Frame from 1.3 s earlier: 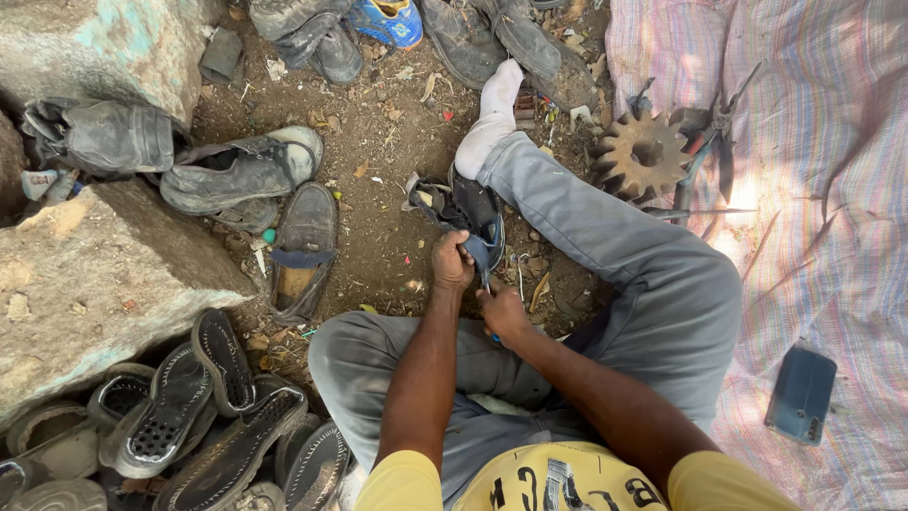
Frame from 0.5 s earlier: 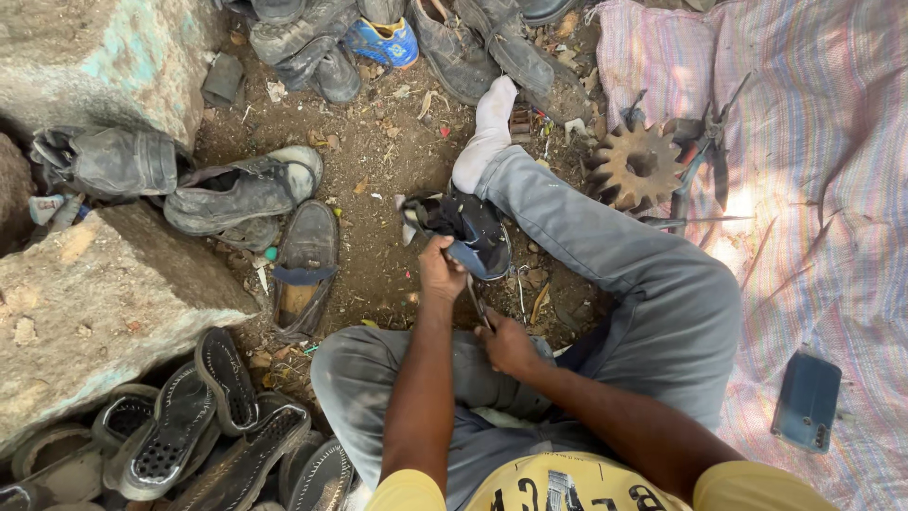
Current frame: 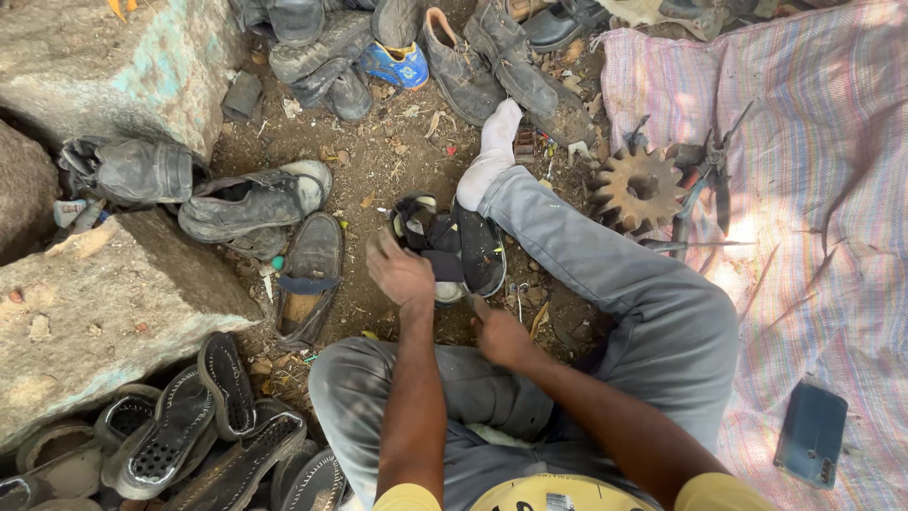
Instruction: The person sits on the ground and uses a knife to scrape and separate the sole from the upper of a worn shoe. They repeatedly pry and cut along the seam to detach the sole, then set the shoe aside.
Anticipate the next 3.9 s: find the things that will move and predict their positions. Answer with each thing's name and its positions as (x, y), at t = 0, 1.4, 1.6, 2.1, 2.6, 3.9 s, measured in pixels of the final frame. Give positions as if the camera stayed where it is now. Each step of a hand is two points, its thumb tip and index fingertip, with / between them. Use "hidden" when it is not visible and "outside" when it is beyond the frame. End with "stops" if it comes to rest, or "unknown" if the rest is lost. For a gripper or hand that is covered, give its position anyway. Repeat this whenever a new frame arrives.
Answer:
knife: (474, 302) (453, 233) (467, 264) (477, 287) (463, 283) (495, 314)
black shoe upper: (430, 244) (419, 248) (411, 257) (408, 269) (414, 307) (420, 350)
left hand: (409, 250)/(381, 229) (442, 221)/(436, 223) (429, 226)/(424, 231) (419, 237)/(413, 240) (460, 314)/(444, 308) (471, 349)/(468, 348)
right hand: (478, 324)/(486, 310) (462, 244)/(458, 223) (481, 291)/(479, 263) (496, 315)/(487, 283) (474, 294)/(466, 272) (515, 331)/(501, 308)

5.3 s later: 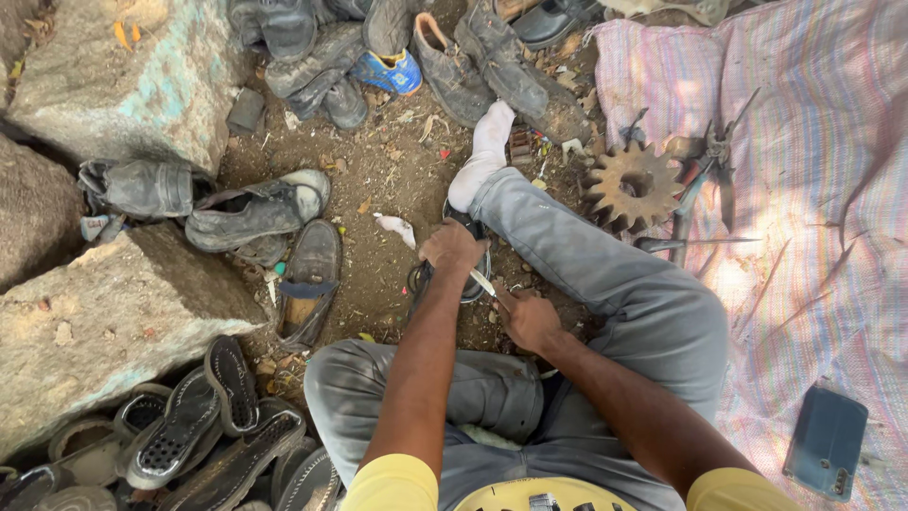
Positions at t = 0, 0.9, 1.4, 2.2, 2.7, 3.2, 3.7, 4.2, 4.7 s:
knife: (488, 288) (502, 289) (509, 289) (479, 274) (486, 270) (485, 274) (479, 273) (471, 275) (495, 250)
black shoe upper: (443, 263) (608, 82) hidden hidden hidden hidden hidden hidden hidden
black shoe sole: (472, 253) (472, 253) (472, 253) outside hidden hidden hidden hidden hidden
brown loafer with tan insole: (308, 282) (308, 282) (308, 282) (308, 282) (311, 262) (416, 259) (429, 247) (433, 236) (451, 226)
left hand: (485, 244)/(444, 228) (635, 148)/(612, 120) (459, 269)/(433, 268) outside (319, 290)/(310, 292) (412, 264)/(403, 269) (435, 257)/(434, 254) (441, 244)/(442, 244) (475, 283)/(459, 280)
right hand: (498, 307)/(495, 283) (510, 310)/(509, 301) (512, 305)/(513, 296) (490, 297)/(490, 274) (495, 290)/(498, 271) (495, 295)/(496, 273) (488, 296)/(491, 275) (477, 300)/(481, 278) (498, 275)/(502, 255)

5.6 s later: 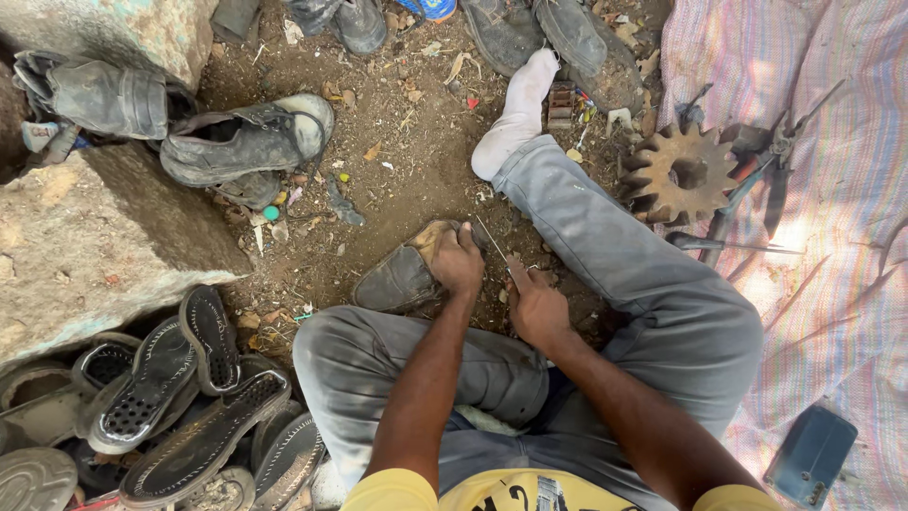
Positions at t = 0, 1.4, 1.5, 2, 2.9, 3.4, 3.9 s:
knife: (497, 247) (486, 234) (479, 223) stops
right hand: (512, 287)/(512, 256) (495, 259)/(493, 232) (488, 249)/(486, 222) (490, 251)/(490, 227) (490, 273)/(488, 233) (485, 256)/(487, 226) (484, 254)/(489, 225)

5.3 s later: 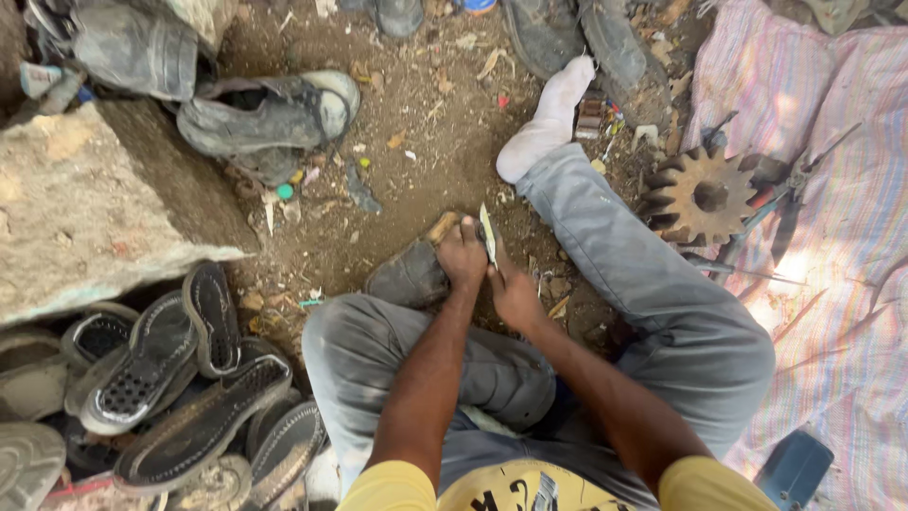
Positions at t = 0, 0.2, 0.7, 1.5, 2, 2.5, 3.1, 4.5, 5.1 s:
knife: (490, 241) (489, 234) (486, 227) (531, 282) (496, 256) (526, 280) (502, 261) (497, 227) (486, 221)
left hand: (468, 217)/(472, 232) (470, 217)/(472, 234) (466, 214)/(469, 228) (487, 223)/(479, 233) (476, 215)/(474, 236) (478, 228)/(473, 237) (476, 232)/(478, 234) (468, 222)/(468, 220) (465, 212)/(464, 216)
right hand: (491, 266)/(499, 232) (491, 259)/(498, 229) (491, 271)/(497, 229) (532, 304)/(533, 269) (506, 298)/(505, 265) (531, 305)/(528, 274) (518, 300)/(515, 267) (505, 252)/(507, 234) (497, 249)/(497, 224)

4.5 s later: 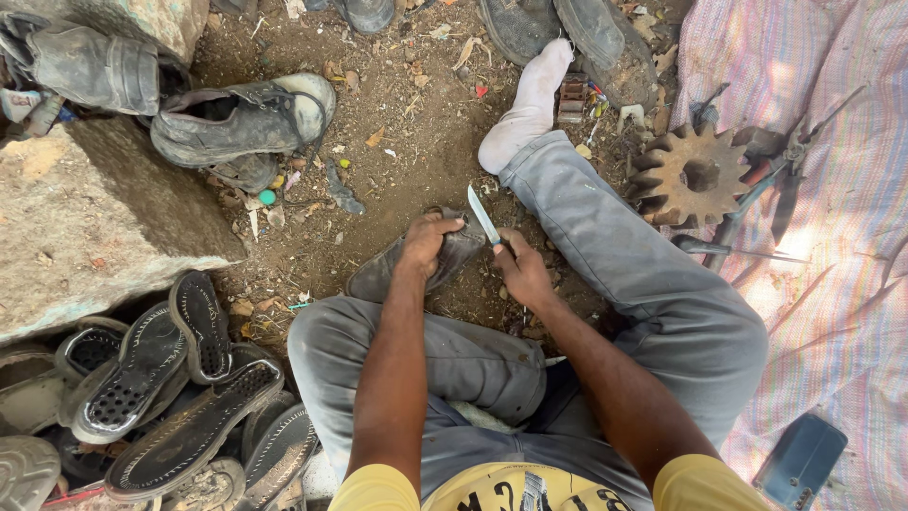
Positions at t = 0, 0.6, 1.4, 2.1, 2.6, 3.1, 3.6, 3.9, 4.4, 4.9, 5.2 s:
knife: (487, 224) (476, 218) (482, 238) (481, 241) (490, 237) (522, 226) (497, 233) (501, 231) (476, 235) (492, 228) (478, 232)
left hand: (459, 221)/(459, 219) (456, 211)/(457, 215) (457, 213)/(459, 213) (460, 213)/(457, 214) (484, 236)/(475, 236) (492, 243)/(477, 237) (491, 251)/(480, 243) (487, 247)/(477, 238) (457, 230)/(454, 233) (476, 244)/(452, 230) (449, 229)/(435, 220)
right hand: (496, 248)/(498, 231) (488, 246)/(487, 221) (486, 263)/(489, 240) (485, 265)/(486, 247) (493, 264)/(487, 244) (522, 254)/(523, 228) (506, 264)/(503, 239) (508, 256)/(507, 233) (490, 267)/(483, 241) (498, 257)/(496, 234) (491, 262)/(490, 239)

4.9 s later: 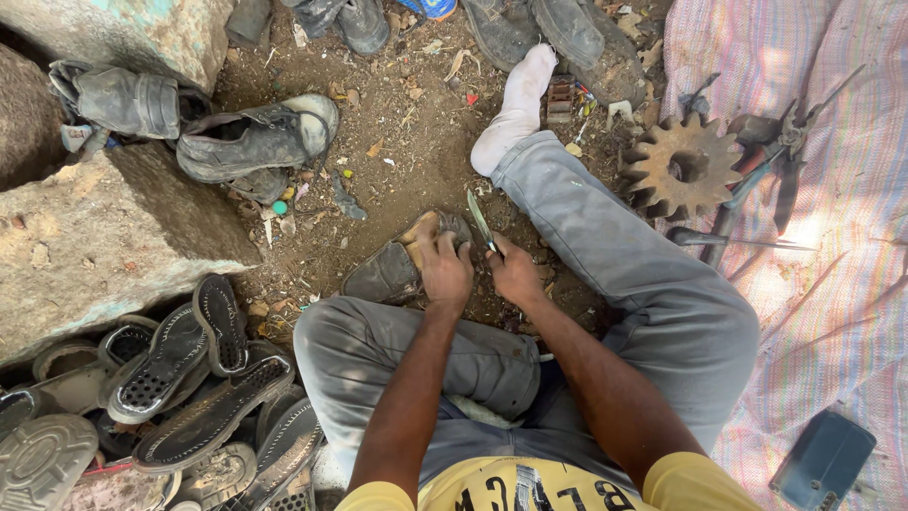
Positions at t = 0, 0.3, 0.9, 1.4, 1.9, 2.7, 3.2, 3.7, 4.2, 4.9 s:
knife: (484, 227) (471, 232) (468, 234) (459, 248) (476, 235) (469, 224) stops
left hand: (467, 242)/(444, 230) (445, 230)/(432, 222) (444, 228)/(439, 223) (442, 231)/(436, 221) (371, 274)/(368, 270) (469, 263)/(462, 261) (470, 250)/(461, 264) (462, 248)/(463, 269) (468, 249)/(473, 261) (482, 271)/(485, 250)
right hand: (489, 255)/(487, 233) (483, 259)/(482, 238) (478, 257)/(477, 237) (475, 266)/(473, 241) (486, 257)/(493, 224) (453, 282)/(453, 256) (467, 277)/(462, 250) (467, 273)/(462, 259) (465, 273)/(469, 238) (486, 274)/(474, 258)

